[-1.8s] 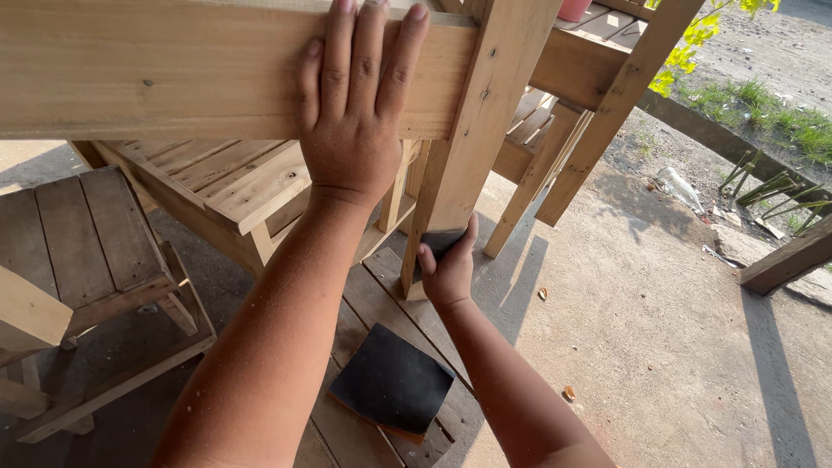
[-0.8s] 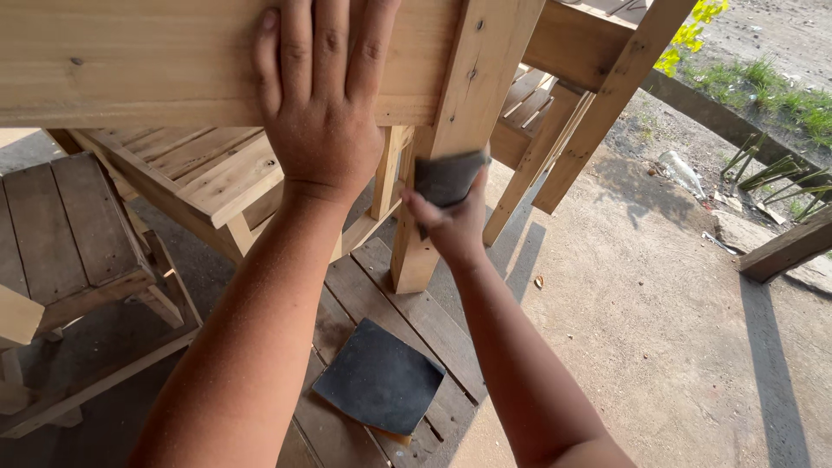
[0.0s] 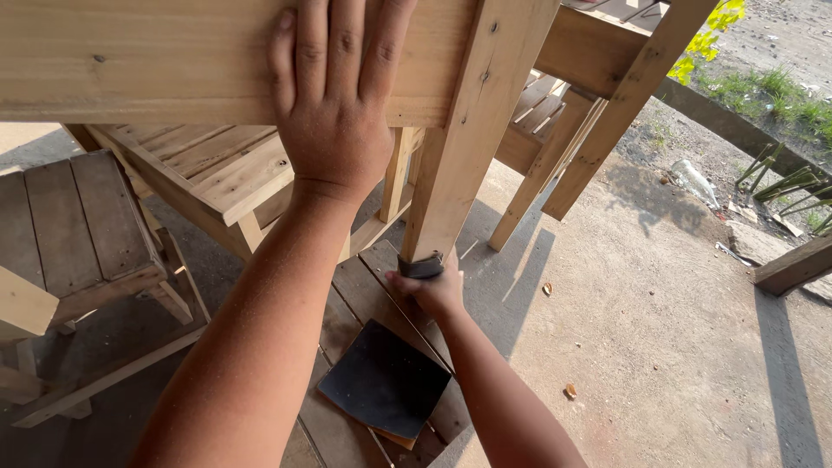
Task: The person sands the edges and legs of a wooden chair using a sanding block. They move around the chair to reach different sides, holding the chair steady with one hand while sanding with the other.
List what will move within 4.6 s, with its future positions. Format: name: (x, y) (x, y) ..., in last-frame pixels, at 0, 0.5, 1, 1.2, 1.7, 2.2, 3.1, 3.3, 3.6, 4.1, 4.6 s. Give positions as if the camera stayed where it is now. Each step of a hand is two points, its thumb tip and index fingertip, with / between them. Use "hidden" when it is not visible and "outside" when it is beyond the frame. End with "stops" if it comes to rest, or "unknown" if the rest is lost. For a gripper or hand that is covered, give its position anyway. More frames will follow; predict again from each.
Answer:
small folded dark sandpaper: (420, 266) (423, 263) (448, 208) (425, 272) (401, 268) (423, 203) (410, 222) (442, 144) (409, 231) (406, 225) (414, 226)
left hand: (358, 58)/outside (352, 66)/outside (381, 47)/outside (376, 47)/outside (405, 278)/(383, 255) (431, 199)/(428, 170) (412, 211)/(437, 213) (433, 135)/(453, 148) (412, 208)/(430, 219) (412, 217)/(435, 215) (418, 226)/(428, 207)
right hand: (386, 277)/(427, 241) (411, 256)/(432, 223) (432, 202)/(483, 160) (418, 273)/(438, 265) (410, 325)/(402, 294) (470, 218)/(468, 216) (452, 220)/(471, 210) (453, 223)/(475, 214) (449, 223)/(473, 213) (450, 223)/(471, 211) (457, 222)/(471, 210)

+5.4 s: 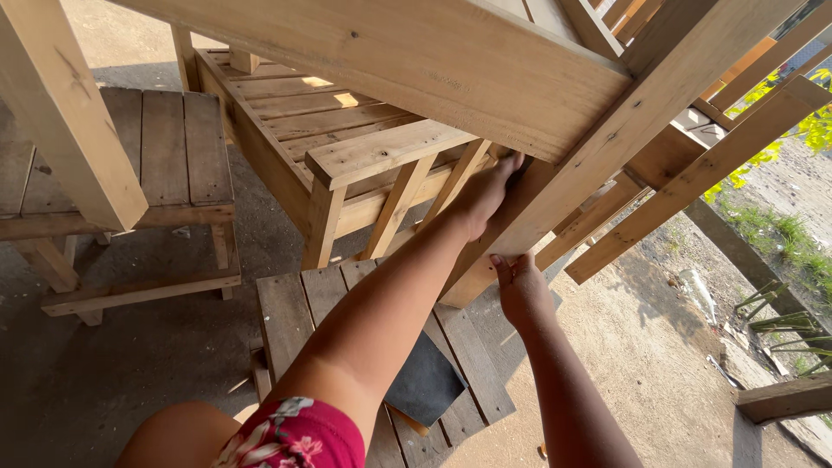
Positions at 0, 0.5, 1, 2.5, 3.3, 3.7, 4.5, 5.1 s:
small folded dark sandpaper: (517, 168) (499, 183) (478, 204) (441, 244) (456, 227) (480, 180) (487, 172) (499, 172)
left hand: (519, 157)/(523, 177) (504, 176)/(508, 193) (476, 203)/(485, 224) (446, 241)/(456, 248) (462, 240)/(476, 244) (476, 213)/(489, 219) (492, 189)/(508, 204) (504, 197)/(515, 210)
right hand: (494, 257)/(510, 258) (492, 256)/(508, 256) (491, 258)/(507, 263) (484, 257)/(491, 259) (484, 261)/(489, 258) (485, 260)/(491, 262) (485, 262)/(491, 262) (512, 213)/(530, 196)

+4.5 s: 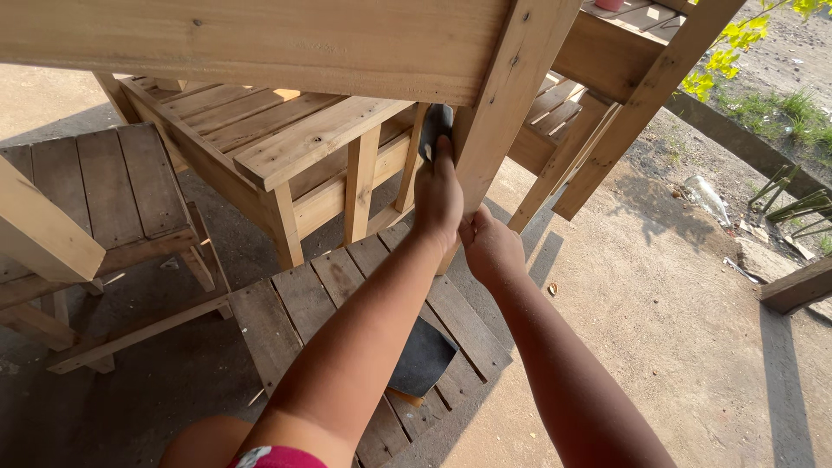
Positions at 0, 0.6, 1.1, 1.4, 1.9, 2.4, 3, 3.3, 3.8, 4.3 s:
small folded dark sandpaper: (437, 129) (448, 126) (447, 139) (442, 120) (440, 127) (435, 129) (419, 206) (438, 122) (414, 226) (405, 236)
left hand: (444, 145)/(468, 156) (457, 151)/(476, 161) (454, 134)/(470, 137) (450, 123)/(465, 131) (440, 146)/(460, 157) (425, 136)/(441, 137) (434, 185)/(449, 198) (439, 133)/(461, 146) (419, 230)/(430, 233) (409, 238)/(419, 244)
right hand: (460, 221)/(469, 220) (471, 165)/(488, 142) (467, 163)/(476, 147) (457, 182)/(476, 157) (453, 217)/(461, 210) (433, 219)/(467, 212) (433, 223)/(473, 224) (435, 224)/(474, 223) (437, 222)/(474, 214) (436, 221)/(472, 212)

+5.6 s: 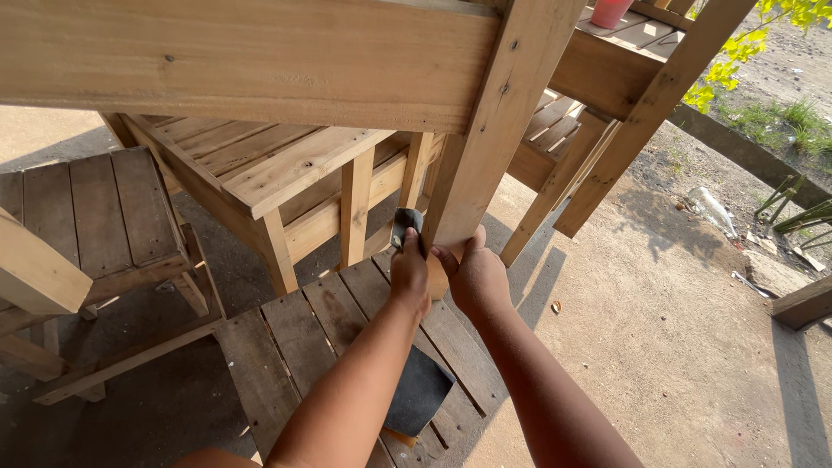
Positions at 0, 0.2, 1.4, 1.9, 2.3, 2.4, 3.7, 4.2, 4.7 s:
small folded dark sandpaper: (407, 226) (412, 249) (415, 230) (418, 191) (409, 227) (407, 200) (430, 177) (435, 195) (404, 247)
left hand: (410, 236)/(430, 239) (415, 246)/(429, 245) (422, 226)/(442, 237) (424, 202)/(441, 206) (413, 228)/(431, 232) (412, 211)/(435, 218) (436, 185)/(442, 179) (445, 190)/(459, 211) (409, 243)/(422, 243)
right hand: (433, 246)/(469, 231) (434, 248)/(469, 234) (435, 245)/(464, 235) (440, 243)/(464, 233) (437, 234)/(458, 222) (445, 224)/(454, 210) (444, 223)/(441, 209) stops

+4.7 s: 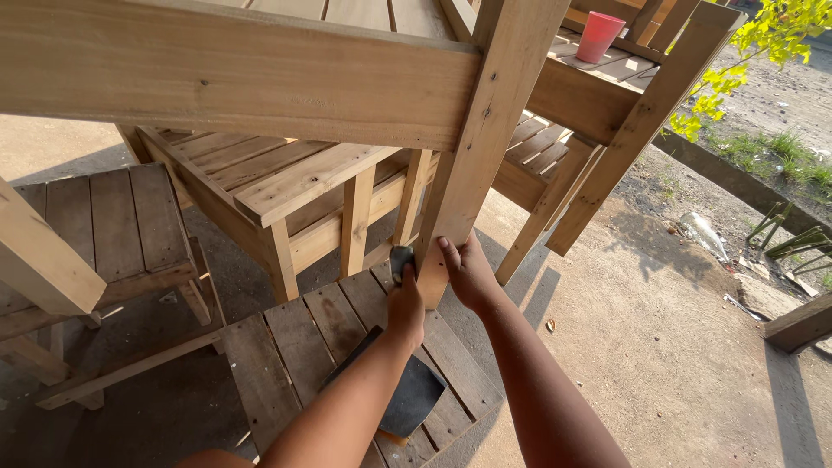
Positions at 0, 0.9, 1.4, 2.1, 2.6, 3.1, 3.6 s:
small folded dark sandpaper: (402, 263) (403, 250) (396, 267) (494, 292) (476, 185) (480, 197) (476, 173)
left hand: (407, 258)/(419, 259) (412, 235)/(426, 247) (395, 265)/(406, 281) (383, 228)/(395, 220) (410, 226)/(403, 213) (417, 211)/(374, 177) (392, 84)/(415, 22)
right hand: (440, 237)/(441, 227) (439, 239)/(457, 238) (440, 243)/(455, 244) (492, 294)/(482, 284) (499, 182)/(460, 164) (477, 192)/(458, 168) (463, 172)/(469, 151)

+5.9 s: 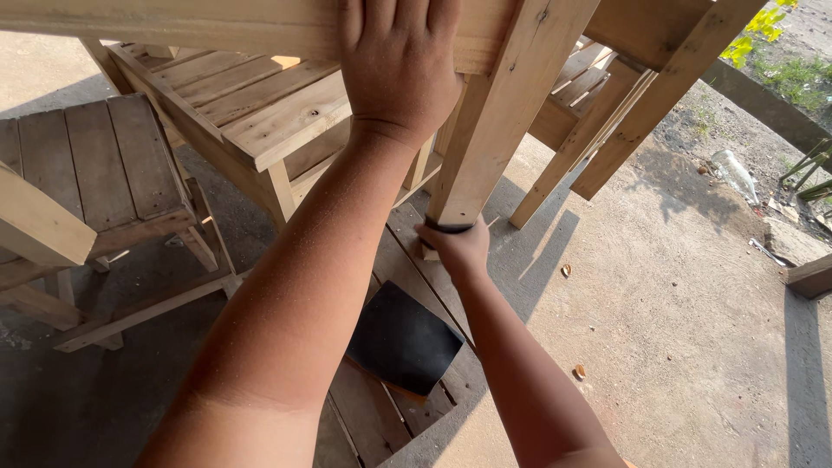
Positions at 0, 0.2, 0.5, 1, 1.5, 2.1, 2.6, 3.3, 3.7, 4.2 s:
small folded dark sandpaper: (447, 226) (470, 187) (446, 227) (448, 230) (457, 210) (460, 207) (491, 138) (475, 143) outside (550, 94)
left hand: (416, 25)/outside (418, 28)/outside (427, 15)/outside (413, 7)/outside (404, 20)/outside (419, 20)/outside (411, 18)/outside (403, 23)/outside (413, 153)/(400, 92) outside
right hand: (418, 223)/(446, 208) (440, 193)/(462, 184) (418, 228)/(442, 219) (421, 222)/(448, 212) (425, 206)/(450, 192) (428, 204)/(454, 190) (455, 145)/(485, 130) (492, 119)/(565, 75) outside outside

